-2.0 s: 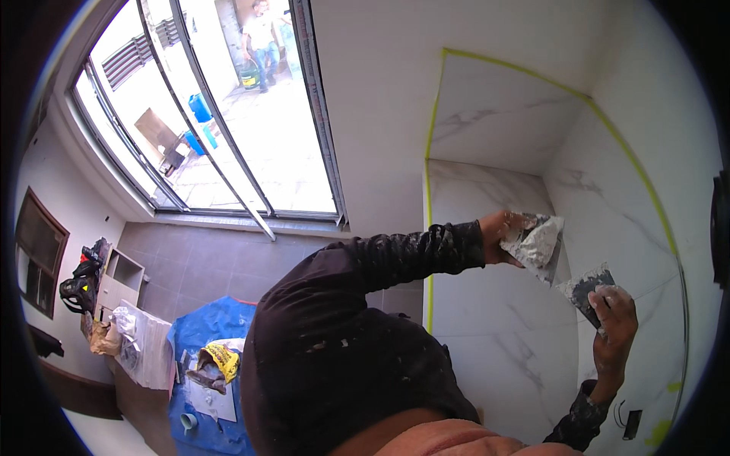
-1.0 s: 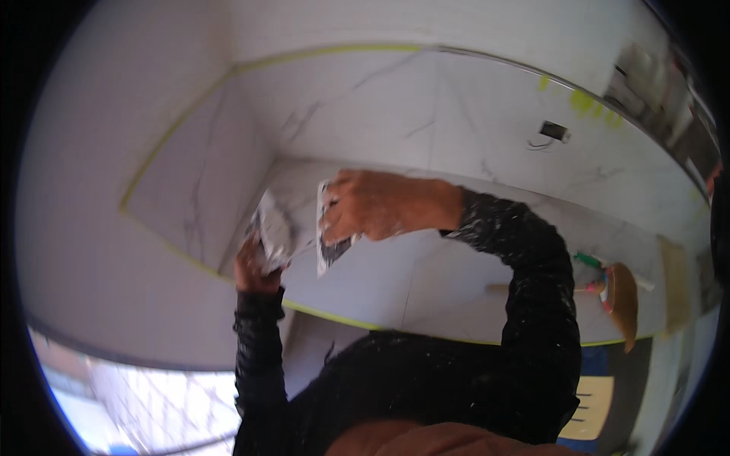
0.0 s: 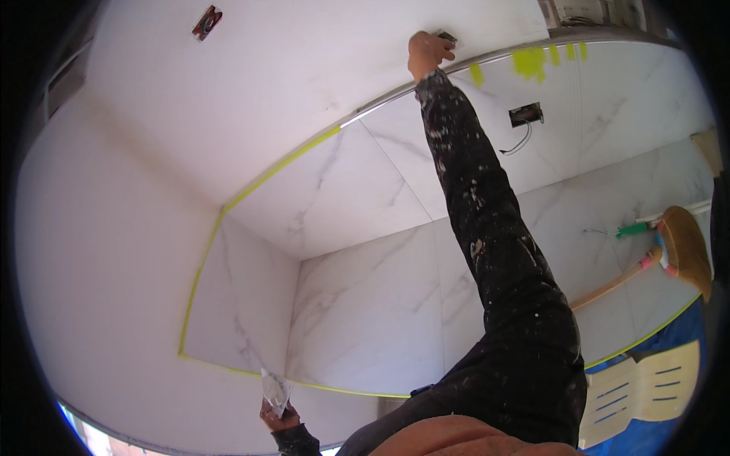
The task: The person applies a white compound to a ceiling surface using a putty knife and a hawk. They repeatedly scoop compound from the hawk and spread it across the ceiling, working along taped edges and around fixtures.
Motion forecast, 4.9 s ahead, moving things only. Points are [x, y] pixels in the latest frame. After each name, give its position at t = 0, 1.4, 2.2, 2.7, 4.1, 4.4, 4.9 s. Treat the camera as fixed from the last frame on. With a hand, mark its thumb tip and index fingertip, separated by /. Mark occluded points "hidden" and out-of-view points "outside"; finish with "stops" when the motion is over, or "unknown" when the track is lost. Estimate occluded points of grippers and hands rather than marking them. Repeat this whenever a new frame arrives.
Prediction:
metal hawk blade loaded with white compound: [275, 392] [268, 387] [270, 390] [274, 381] [279, 393] [285, 409] [291, 415]
dark flat putty knife: [445, 39] [402, 40] [433, 45] [397, 40] [354, 121] [378, 119] [333, 102]
left hand: [263, 399]/[269, 386] [274, 404]/[263, 389] [264, 413]/[261, 388] [275, 407]/[264, 374] [275, 411]/[275, 388] [285, 422]/[279, 407] [288, 431]/[285, 414]
right hand: [414, 48]/[448, 53] [380, 55]/[405, 39] [405, 50]/[433, 42] [381, 53]/[407, 37] [353, 117]/[361, 101] [364, 122]/[383, 112] [322, 117]/[345, 100]

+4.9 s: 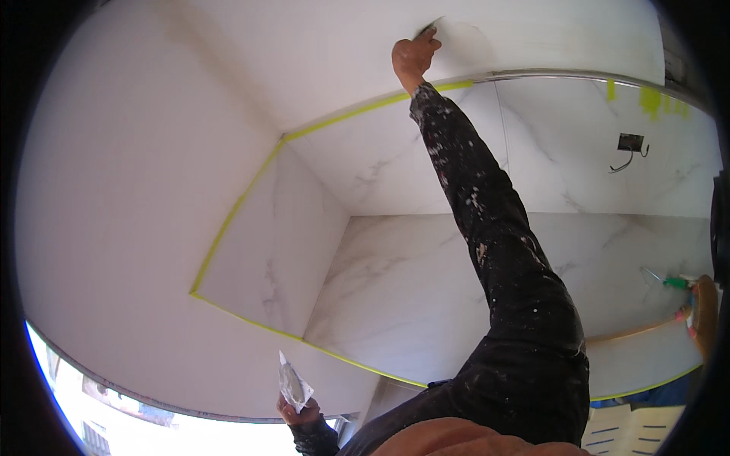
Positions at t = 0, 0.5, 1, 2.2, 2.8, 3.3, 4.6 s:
metal hawk blade loaded with white compound: [293, 384] [293, 383] [285, 386] [283, 376] [341, 324] [373, 296] [353, 304]
dark flat putty knife: [428, 28] [420, 18] [465, 63] [450, 17] [351, 271] [414, 271] [503, 290]
left hand: [289, 404]/[286, 380] [288, 402]/[287, 377] [297, 397]/[279, 392] [291, 393]/[275, 381] [339, 336]/[335, 320] [358, 304]/[368, 287] [340, 304]/[349, 289]
right hand: [409, 42]/[443, 32] [410, 34]/[438, 18] [445, 58]/[463, 53] [419, 14]/[459, 25] [385, 284]/[353, 273] [450, 273]/[405, 283] [503, 300]/[503, 296]

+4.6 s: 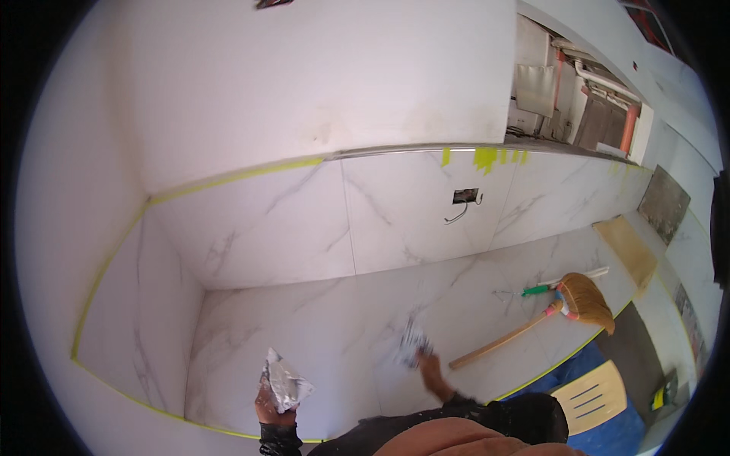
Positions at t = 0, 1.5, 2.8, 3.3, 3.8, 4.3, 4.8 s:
metal hawk blade loaded with white compound: [284, 382] [315, 395] [519, 288] [527, 120] [479, 47] outside outside
dark flat putty knife: [412, 343] outside [606, 402] [645, 324] [665, 89] [612, 26] [518, 25]
left hand: [271, 384]/[275, 369] [293, 358]/[321, 361] [506, 262]/[518, 265] [523, 109]/[519, 116] [490, 42]/[473, 51] outside outside
right hand: [415, 350]/[413, 348] outside [597, 415]/[585, 419] [642, 337]/[637, 338] [669, 98]/[665, 102] [626, 30]/[625, 40] [528, 27]/[526, 39]

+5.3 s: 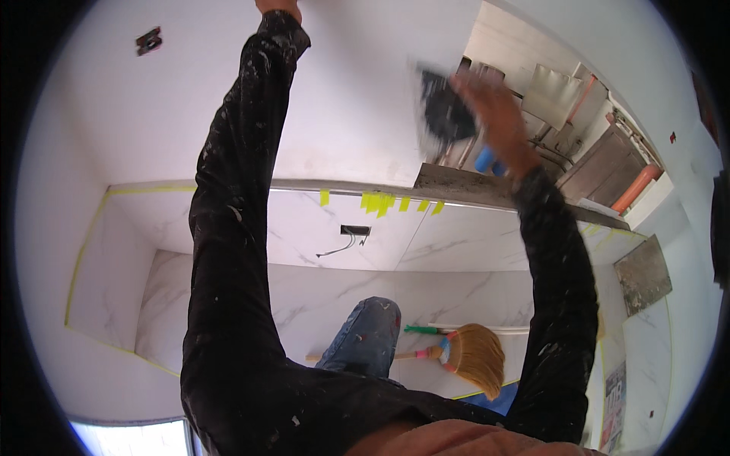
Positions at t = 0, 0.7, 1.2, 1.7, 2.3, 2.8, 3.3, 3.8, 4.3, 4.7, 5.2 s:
metal hawk blade loaded with white compound: [308, 88] outside outside [323, 80] [417, 137] [457, 158] outside outside outside outside outside
dark flat putty knife: [441, 111] [389, 125] outside [437, 220] [480, 202] [456, 205] [495, 125] hidden hidden [525, 7] outside
left hand: outside outside outside [299, 85]/[308, 69] [382, 142]/[410, 114] [447, 149]/[463, 143] outside outside outside outside outside
right hand: [482, 108]/[455, 75] [413, 121]/[391, 98] [455, 23]/outside [438, 231]/[435, 220] [488, 220]/[488, 196] [463, 214]/[459, 189] [506, 137]/[506, 122] unknown

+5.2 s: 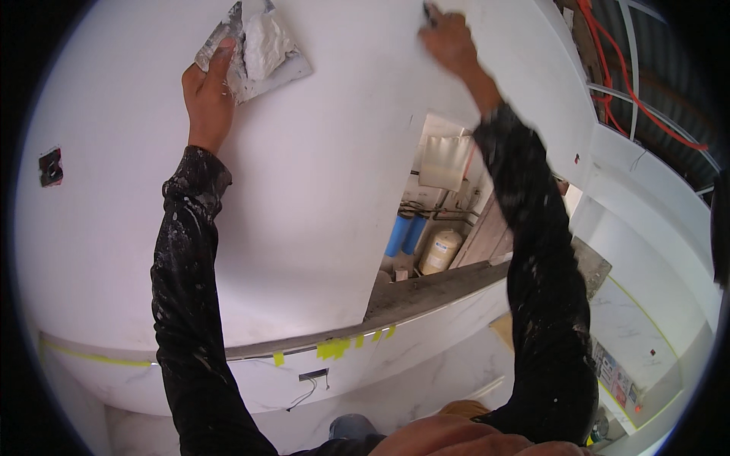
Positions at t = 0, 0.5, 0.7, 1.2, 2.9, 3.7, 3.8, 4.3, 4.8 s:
dark flat putty knife: [430, 16] outside [456, 25] [447, 18] [420, 27] [444, 26] [460, 23] [412, 86] [413, 102]
left hand: [222, 81]/[234, 40] [223, 72]/[232, 39] [228, 57]/[236, 38] [214, 64]/[230, 32] [229, 74]/[233, 44] [223, 50]/[227, 66] [220, 49]/[229, 66] [222, 53]/[230, 42] [222, 66]/[234, 35]
right hand: [433, 30]/[432, 10] outside [478, 38]/[459, 9] [453, 34]/[446, 11] [435, 23]/[431, 4] [468, 35]/[442, 13] [487, 34]/[459, 12] [428, 99]/[425, 66] outside

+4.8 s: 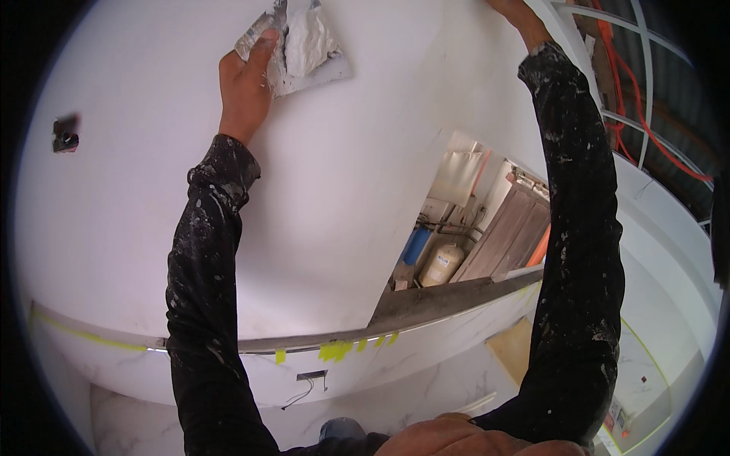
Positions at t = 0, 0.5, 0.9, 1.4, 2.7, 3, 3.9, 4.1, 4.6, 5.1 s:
dark flat putty knife: [437, 116] [436, 134] [423, 145] [405, 159] [479, 8] [542, 48] outside [470, 10] [476, 19] [422, 112]
left hand: [260, 57]/[279, 27] [263, 55]/[276, 29] [262, 73]/[280, 31] [259, 61]/[276, 28] [261, 68]/[276, 28] [255, 57]/[271, 21] [245, 73]/[264, 30] [251, 72]/[271, 28] [256, 71]/[274, 25] [250, 64]/[263, 28]
right hand: outside [445, 146]/[432, 117] outside [425, 166]/[402, 134] [485, 16]/outside [531, 43]/[530, 38] [465, 2]/outside [475, 20]/[467, 2] [485, 29]/[480, 11] [445, 128]/[418, 96]

